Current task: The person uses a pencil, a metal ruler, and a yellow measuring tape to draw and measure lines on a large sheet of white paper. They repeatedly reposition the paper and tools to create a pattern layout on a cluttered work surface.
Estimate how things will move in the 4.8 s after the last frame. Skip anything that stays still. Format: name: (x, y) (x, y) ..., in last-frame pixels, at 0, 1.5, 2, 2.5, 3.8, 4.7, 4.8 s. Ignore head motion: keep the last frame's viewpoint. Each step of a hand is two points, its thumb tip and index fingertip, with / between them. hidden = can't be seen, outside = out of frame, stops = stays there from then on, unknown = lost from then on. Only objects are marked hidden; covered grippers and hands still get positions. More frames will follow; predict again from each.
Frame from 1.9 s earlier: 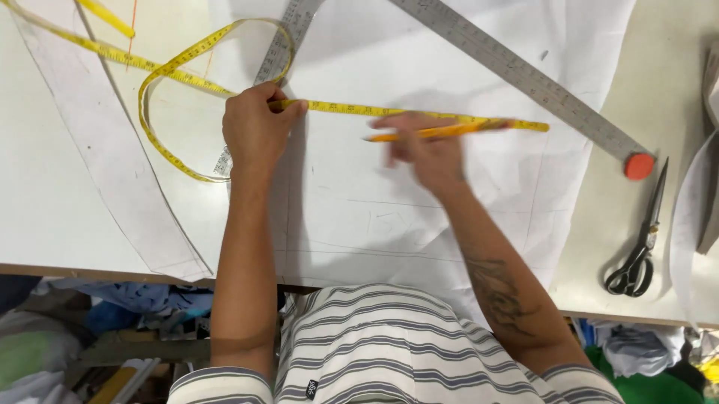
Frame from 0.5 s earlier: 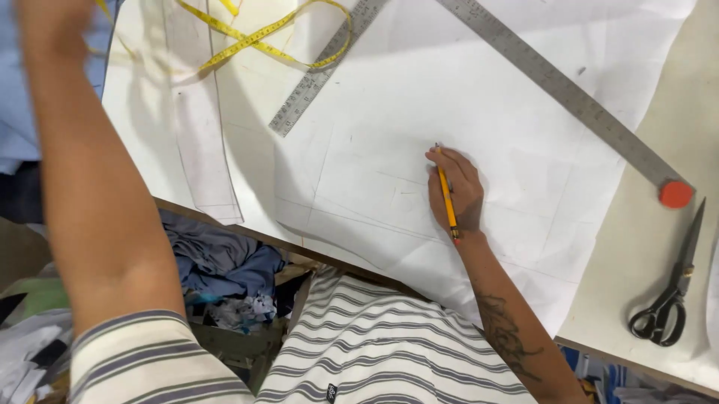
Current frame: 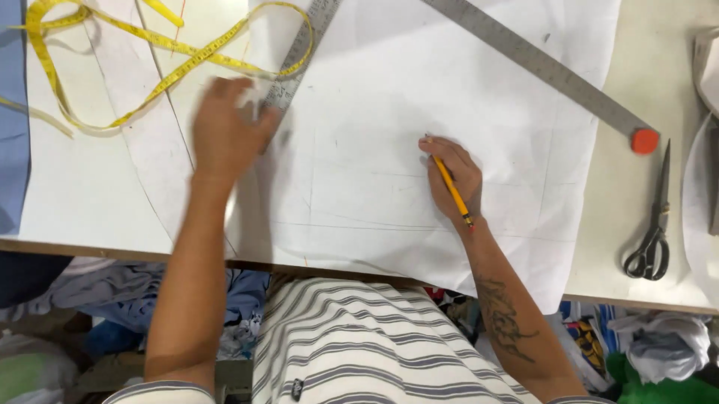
yellow pencil: (452, 189) (498, 287) (477, 279) (355, 275) (350, 283) (373, 153) (368, 150)
L-shaped metal ruler: (494, 34) (357, 71) (353, 98) (349, 130) (334, 166) (335, 158) (334, 160)
round red disc: (644, 140) (492, 259) (548, 251) stops
right hand: (433, 157)/(421, 146) (497, 271)/(501, 260) (461, 263)/(439, 262) (341, 271)/(334, 273) (335, 275)/(346, 305) (367, 145)/(359, 130) (360, 143)/(363, 129)

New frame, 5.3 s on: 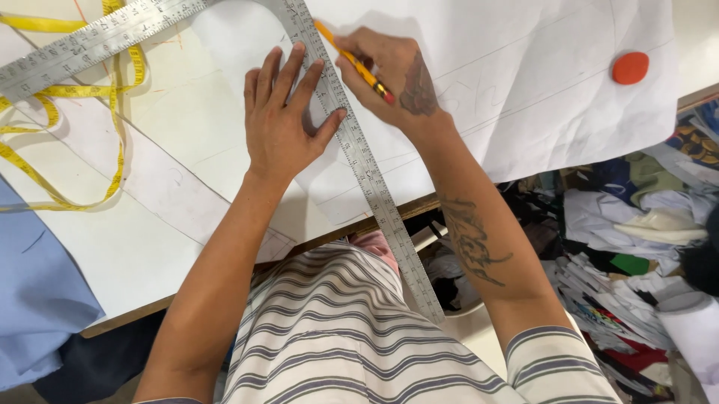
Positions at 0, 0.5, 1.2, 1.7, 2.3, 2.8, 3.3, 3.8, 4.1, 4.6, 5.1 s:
yellow pencil: (354, 62) (452, 258) outside outside outside outside outside outside (452, 11) (455, 4) outside
L-shaped metal ruler: (335, 99) (319, 96) outside outside outside outside outside stops
curved paper pattern piece: (140, 174) (140, 174) (140, 174) (140, 174) (260, 192) (304, 119) (353, 12) (361, 50) (363, 78) (373, 79) (367, 72)
left hand: (345, 108)/(320, 63) (327, 104)/(308, 70) (276, 120)/(263, 93) (191, 184)/(142, 229) (274, 196)/(252, 188) (374, 115)/(355, 103) (463, 37)/(446, 58) (356, 133)/(310, 129) (339, 142)/(303, 134) (364, 101)/(307, 125) (360, 100)/(295, 117)
right hand: (340, 60)/(333, 50) (436, 255)/(424, 242) (699, 201)/(705, 199) outside outside outside outside outside (471, 30)/(451, 19) (453, 44)/(458, 5) (468, 10)/outside

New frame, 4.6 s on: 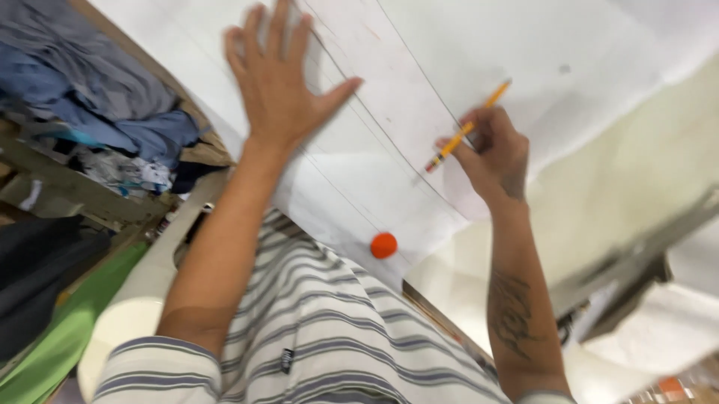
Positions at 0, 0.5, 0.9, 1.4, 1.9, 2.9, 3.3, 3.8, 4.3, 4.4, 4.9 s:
yellow pencil: (467, 127) (498, 133) (505, 136) (505, 136) (505, 135) (502, 138) (502, 137) (502, 136) outside outside outside
curved paper pattern piece: (382, 79) (383, 70) (376, 65) (372, 64) (372, 64) (372, 65) (371, 64) (375, 66) stops
left hand: (358, 79)/(306, 21) (357, 73)/outside (352, 70)/(300, 10) (353, 67)/(301, 1) (351, 65)/outside (346, 63)/outside (345, 62)/outside (346, 66)/(305, 1) (325, 36)/outside (323, 43)/outside (317, 59)/outside
right hand: (437, 142)/(467, 130) (465, 142)/(495, 133) (470, 138)/(501, 133) (467, 139)/(500, 132) (465, 138)/(500, 133) (461, 142)/(498, 135) (460, 142)/(498, 133) (461, 142)/(496, 133) outside outside outside

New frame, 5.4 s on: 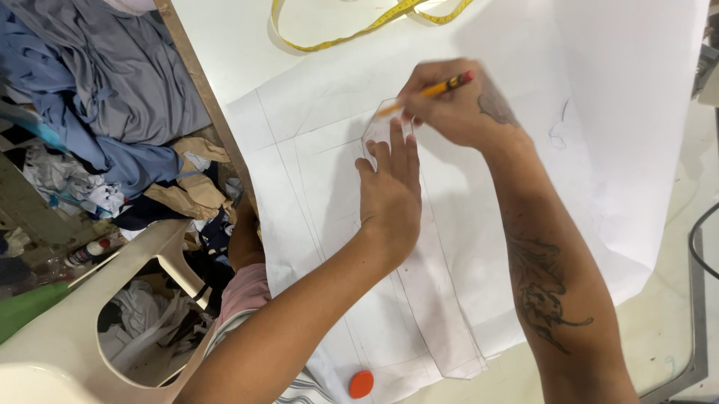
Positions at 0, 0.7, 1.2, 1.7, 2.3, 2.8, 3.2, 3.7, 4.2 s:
yellow pencil: (425, 95) (445, 81) (447, 83) (438, 77) (464, 75) (462, 131) (456, 138) (481, 236) (503, 251)
left hand: (390, 211)/(407, 140) (398, 203)/(406, 139) (400, 200)/(406, 140) (396, 200)/(407, 139) (392, 205)/(405, 141) (395, 192)/(409, 137) (391, 192)/(409, 137) (376, 201)/(403, 141) (390, 221)/(404, 141)
right hand: (423, 93)/(415, 105) (422, 81)/(421, 95) (428, 82)/(425, 93) (422, 76)/(424, 90) (450, 70)/(452, 85) (451, 127)/(448, 118) (443, 135)/(441, 123) (468, 230)/(468, 227) (484, 263)/(481, 245)

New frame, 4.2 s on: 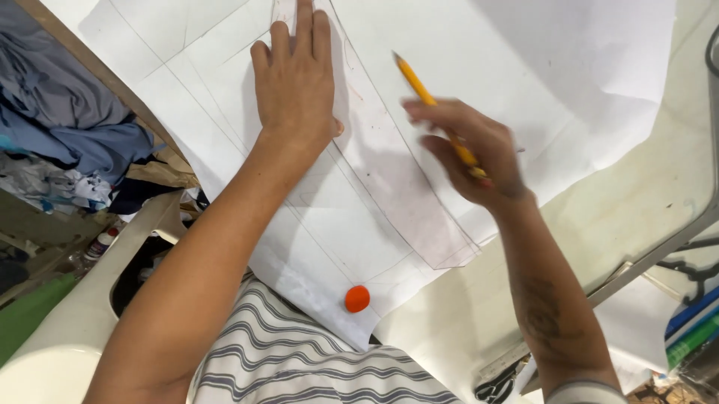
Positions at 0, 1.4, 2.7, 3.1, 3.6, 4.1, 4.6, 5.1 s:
yellow pencil: (442, 119) hidden (392, 256) (382, 271) (377, 266) (374, 261) stops
curved paper pattern piece: (366, 126) (366, 126) (366, 126) (366, 126) (366, 126) (382, 148) (383, 152) (383, 157)
right hand: (422, 141)/(414, 119) (370, 171)/(342, 120) (366, 162)/(349, 115) (370, 159)/(349, 115) (460, 218)/(474, 213) (453, 227)/(464, 220) (436, 211)/(455, 208) (433, 210)/(455, 207)

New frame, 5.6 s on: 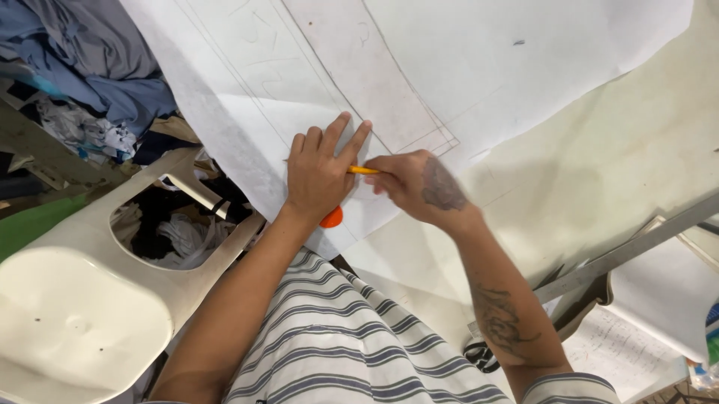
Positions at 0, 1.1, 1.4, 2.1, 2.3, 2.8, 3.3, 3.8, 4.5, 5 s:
yellow pencil: (343, 168) (443, 111) (445, 108) (445, 111) (444, 111) (441, 112) (442, 112) (443, 112) (443, 110) (448, 90)
left hand: (351, 148)/(370, 124) (353, 142)/(369, 122) (384, 146)/(369, 111) (379, 134)/(365, 110) (389, 139)/(365, 111) (391, 141)/(365, 110) (390, 147)/(364, 113) (390, 148)/(364, 114) (388, 145)/(363, 114) (389, 144)/(399, 104)
right hand: (374, 179)/(367, 177) (433, 134)/(452, 139) (434, 135)/(453, 138) (432, 136)/(452, 139) (431, 138)/(452, 140) (431, 136)/(452, 139) (431, 140)/(451, 135) (432, 138)/(451, 134) (430, 139)/(452, 136) (456, 119)/(459, 111)

